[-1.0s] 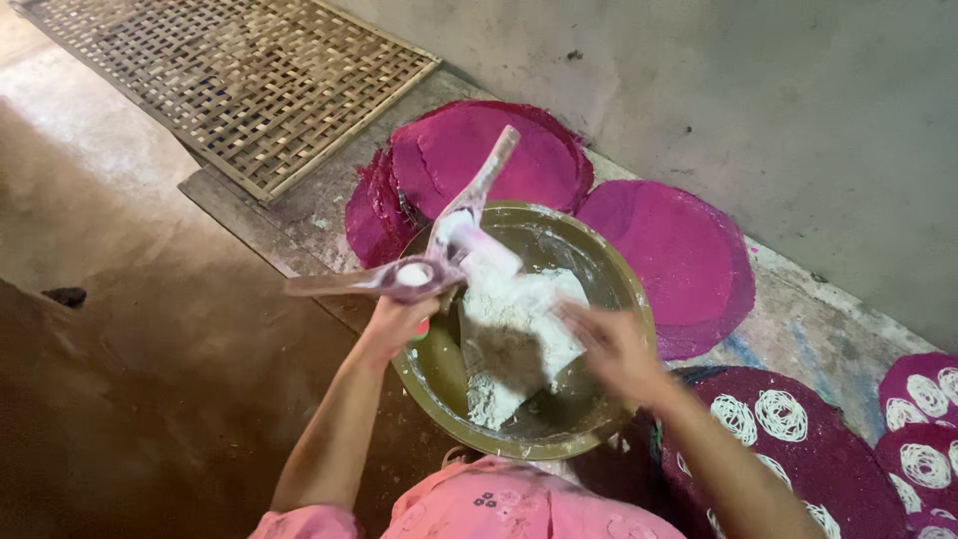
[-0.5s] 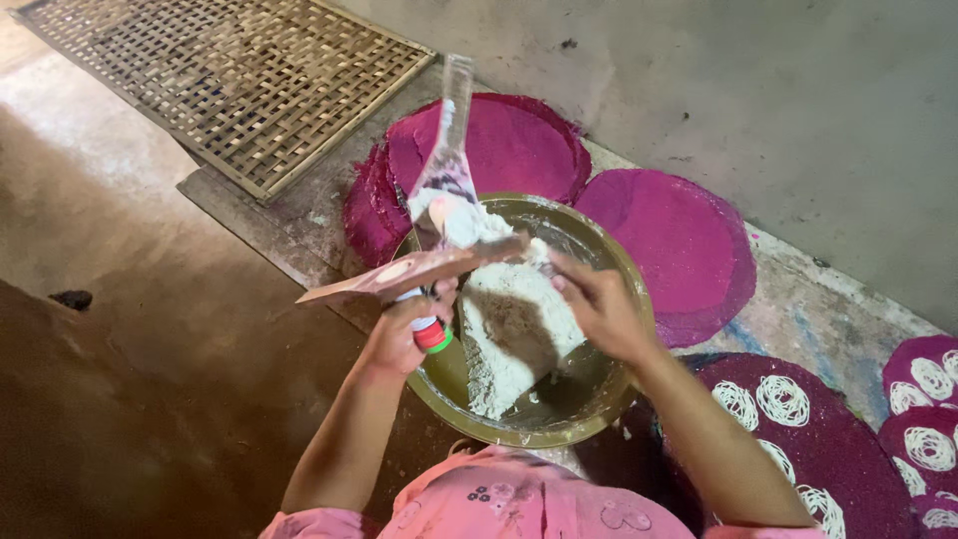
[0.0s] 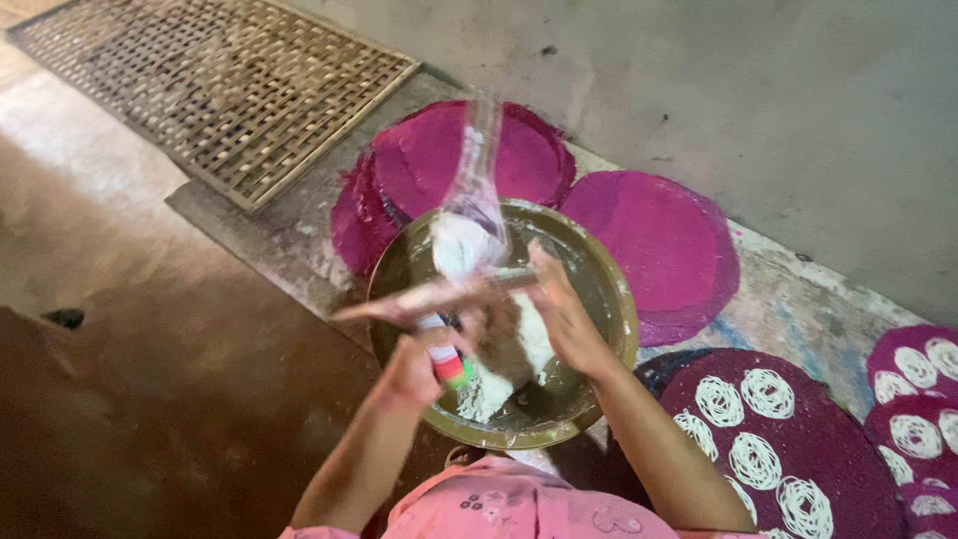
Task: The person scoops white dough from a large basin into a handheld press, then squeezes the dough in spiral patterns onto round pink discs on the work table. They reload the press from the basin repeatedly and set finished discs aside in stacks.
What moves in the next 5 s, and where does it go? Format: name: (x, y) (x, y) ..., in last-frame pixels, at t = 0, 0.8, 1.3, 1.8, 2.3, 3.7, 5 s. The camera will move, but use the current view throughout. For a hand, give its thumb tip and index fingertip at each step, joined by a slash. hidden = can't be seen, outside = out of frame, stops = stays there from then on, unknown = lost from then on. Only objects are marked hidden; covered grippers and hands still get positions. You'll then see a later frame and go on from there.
wooden handheld dough press: (449, 284) (692, 488) outside outside outside outside outside
dark round plastic basket topped with a pink disc: (763, 449) (763, 449) (738, 507) (727, 486) (756, 503) stops
left hand: (454, 335)/(466, 324) (682, 533)/(713, 483) outside/(611, 449) (617, 424)/(619, 391) (760, 491)/(744, 422) (809, 412)/(828, 439) (732, 437)/(755, 490)
right hand: (527, 299)/(539, 249) outside/(738, 461) outside outside outside outside outside

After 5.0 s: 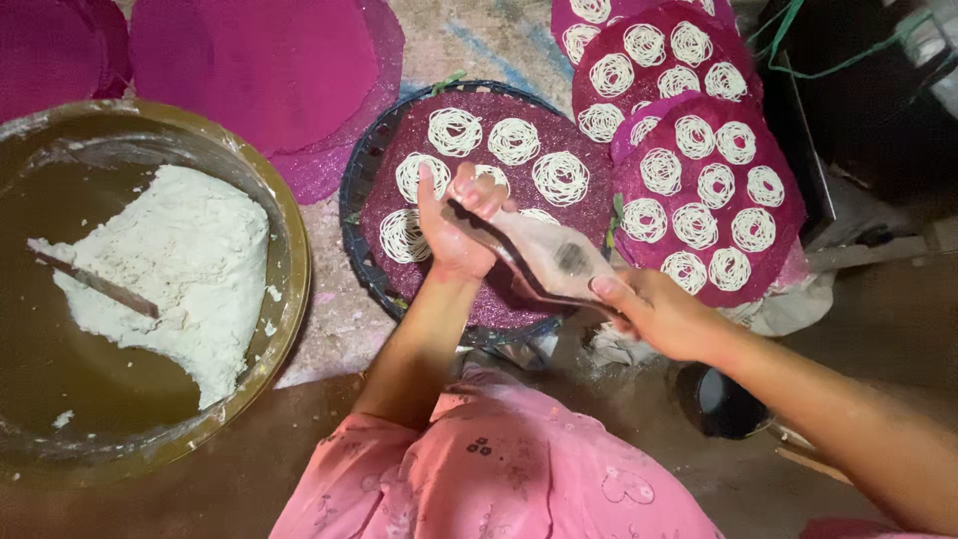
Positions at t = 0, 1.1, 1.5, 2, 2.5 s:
wooden handheld dough press: (549, 258) (583, 242) (586, 222) (469, 246) (471, 253)
left hand: (422, 167)/(458, 199) (514, 215)/(541, 243) (494, 267)/(483, 221) (322, 189)/(368, 211) (327, 198)/(368, 217)
right hand: (604, 279)/(613, 317) (642, 267)/(637, 292) (640, 252)/(629, 285) (523, 254)/(536, 275) (521, 253)/(544, 282)

